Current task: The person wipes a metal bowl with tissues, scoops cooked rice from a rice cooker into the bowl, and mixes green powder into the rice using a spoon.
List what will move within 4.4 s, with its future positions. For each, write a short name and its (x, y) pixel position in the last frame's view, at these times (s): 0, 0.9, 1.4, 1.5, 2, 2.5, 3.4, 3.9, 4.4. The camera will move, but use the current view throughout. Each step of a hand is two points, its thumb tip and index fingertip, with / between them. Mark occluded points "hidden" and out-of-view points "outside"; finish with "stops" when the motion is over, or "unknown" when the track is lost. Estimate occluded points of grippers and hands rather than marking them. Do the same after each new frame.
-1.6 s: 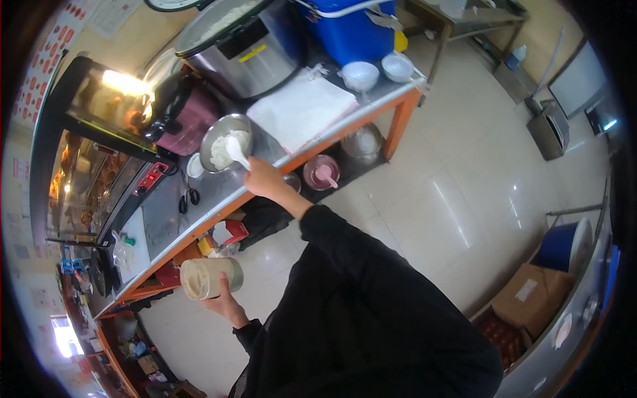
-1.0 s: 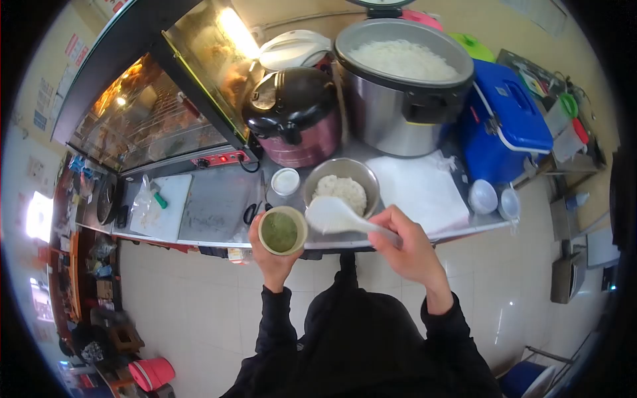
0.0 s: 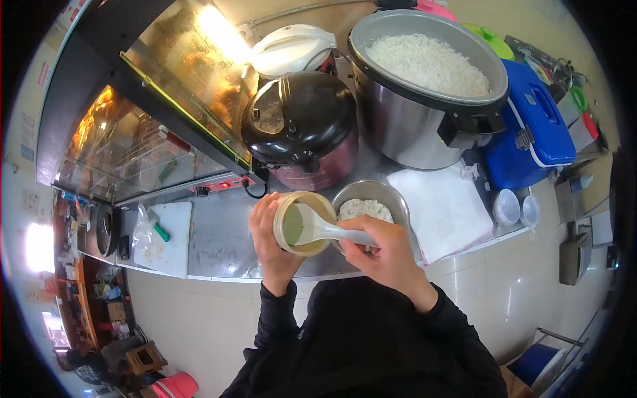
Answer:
beige jar of green powder: (303, 223) (323, 222) (317, 223) (313, 225) (297, 237) stops
white plastic rice spoon: (326, 230) (361, 221) (389, 205) (387, 211) (378, 212) (399, 212) (401, 221) (382, 229) (384, 211)
left hand: (316, 231)/(275, 201) (340, 237)/(302, 203) (332, 238)/(294, 209) (329, 240)/(290, 212) (324, 239)/(279, 230) (320, 240)/(270, 239) (347, 248)/(330, 236) (343, 244)/(331, 230) (344, 245)/(332, 230)
right hand: (344, 244)/(342, 229) (378, 232)/(373, 218) (409, 217)/(406, 206) (405, 219)/(403, 208) (396, 218)/(394, 208) (419, 218)/(416, 207) (421, 225)/(418, 215) (400, 231)/(396, 222) (402, 215)/(399, 206)

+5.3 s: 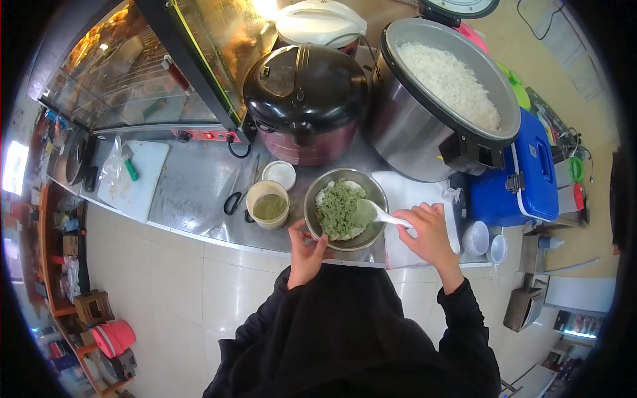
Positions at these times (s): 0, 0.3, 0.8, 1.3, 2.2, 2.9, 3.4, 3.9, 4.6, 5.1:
white plastic rice spoon: (379, 215) (373, 196) (354, 202) (373, 222) (374, 197) (385, 218) (372, 200) (377, 229) (357, 202) (369, 229)
metal bowl of rice: (345, 209) (345, 211) (346, 216) (350, 212) (353, 223) (355, 225) (355, 227) (353, 225) stops
left hand: (324, 235)/(307, 219) (318, 236)/(304, 215) (313, 227)/(308, 207) (320, 234)/(312, 221) (314, 221)/(314, 203) (318, 213)/(312, 197) (320, 214)/(319, 202) (336, 191)/(337, 183) (334, 189)/(335, 188) (333, 186)/(334, 184)
right hand: (401, 229)/(397, 220) (401, 212)/(392, 203) (376, 206)/(365, 199) (398, 231)/(390, 226) (391, 196)/(384, 194) (409, 221)/(401, 222) (395, 204)/(388, 204) (402, 226)/(395, 228) (382, 196)/(375, 198) (395, 220)/(390, 219)

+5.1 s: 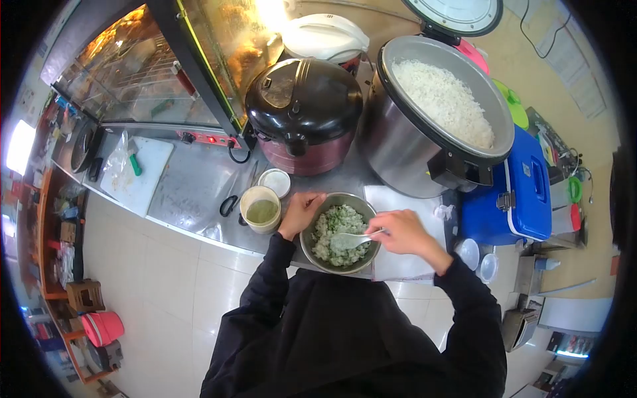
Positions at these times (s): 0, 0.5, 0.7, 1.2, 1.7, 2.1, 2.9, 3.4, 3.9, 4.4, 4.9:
white plastic rice spoon: (354, 239) (351, 211) (336, 226) (363, 237) (349, 205) (362, 249) (339, 234) (347, 240) (365, 247) (354, 242) (358, 240)
left hand: (324, 196)/(325, 194) (323, 199)/(323, 199) (325, 195)/(326, 194) (325, 195)/(326, 194) (323, 197)/(324, 196) (319, 197)/(320, 197) (313, 205)/(317, 205) (312, 205)/(315, 204) (310, 202)/(314, 202) (307, 218)/(312, 212) (306, 216)/(308, 211)
right hand: (380, 232)/(376, 231) (369, 211)/(365, 210) (359, 224)/(352, 221) (382, 232)/(375, 231) (375, 211)/(367, 208) (376, 250)/(374, 249) (357, 237)/(361, 238) (356, 243)/(362, 245) (369, 250)/(374, 247) (370, 242)/(374, 247) (369, 241)/(375, 243)

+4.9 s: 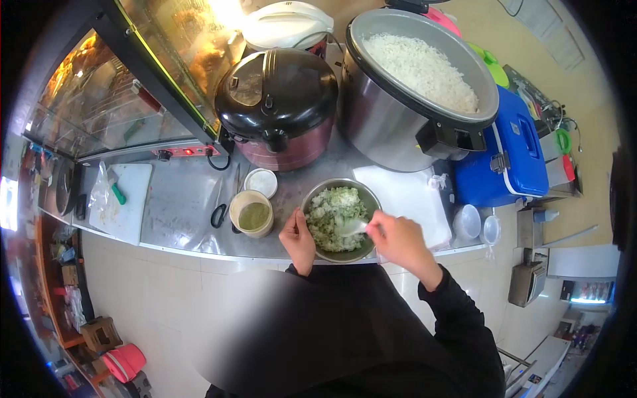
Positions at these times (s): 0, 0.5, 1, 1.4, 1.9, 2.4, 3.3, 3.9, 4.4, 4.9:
white plastic rice spoon: (357, 228) (352, 226) (361, 218) (344, 244) (357, 217) (343, 209) (347, 220) (349, 227) (332, 214) (363, 223)
left hand: (300, 213)/(301, 207) (297, 213)/(299, 207) (298, 206)/(301, 201) (302, 211)/(305, 206) (303, 223)/(307, 214) (302, 219)/(304, 212) (301, 210)/(305, 203) (303, 207)/(306, 201) (316, 193)/(322, 193) (320, 185)/(322, 185)
right hand: (370, 227)/(375, 228) (364, 225)/(371, 224) (370, 219)/(374, 213) (357, 240)/(363, 240) (366, 220)/(368, 217) (357, 213)/(362, 215) (359, 232)/(356, 223) (370, 222)/(365, 219) (350, 209)/(344, 209) (382, 218)/(377, 216)

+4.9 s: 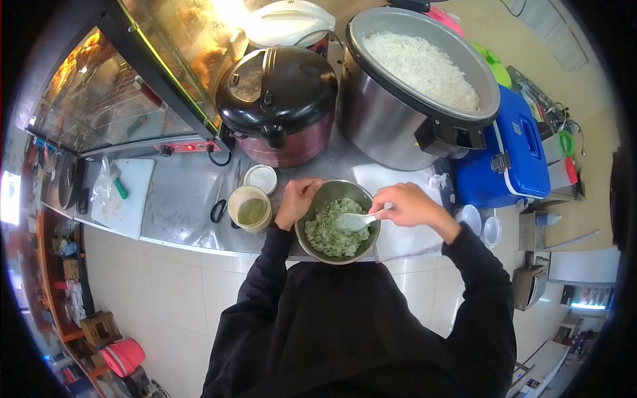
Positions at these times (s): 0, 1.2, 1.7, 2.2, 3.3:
white plastic rice spoon: (360, 220) (349, 229) (332, 210) (352, 202) (345, 231)
left hand: (319, 182)/(321, 181) (320, 181)/(321, 180) (315, 181)/(316, 181) (313, 181)/(317, 181) (298, 199)/(304, 195)
right hand: (380, 216)/(375, 213) (366, 224)/(361, 218) (360, 209)/(352, 206) (375, 210)/(372, 207) (358, 232)/(363, 231)

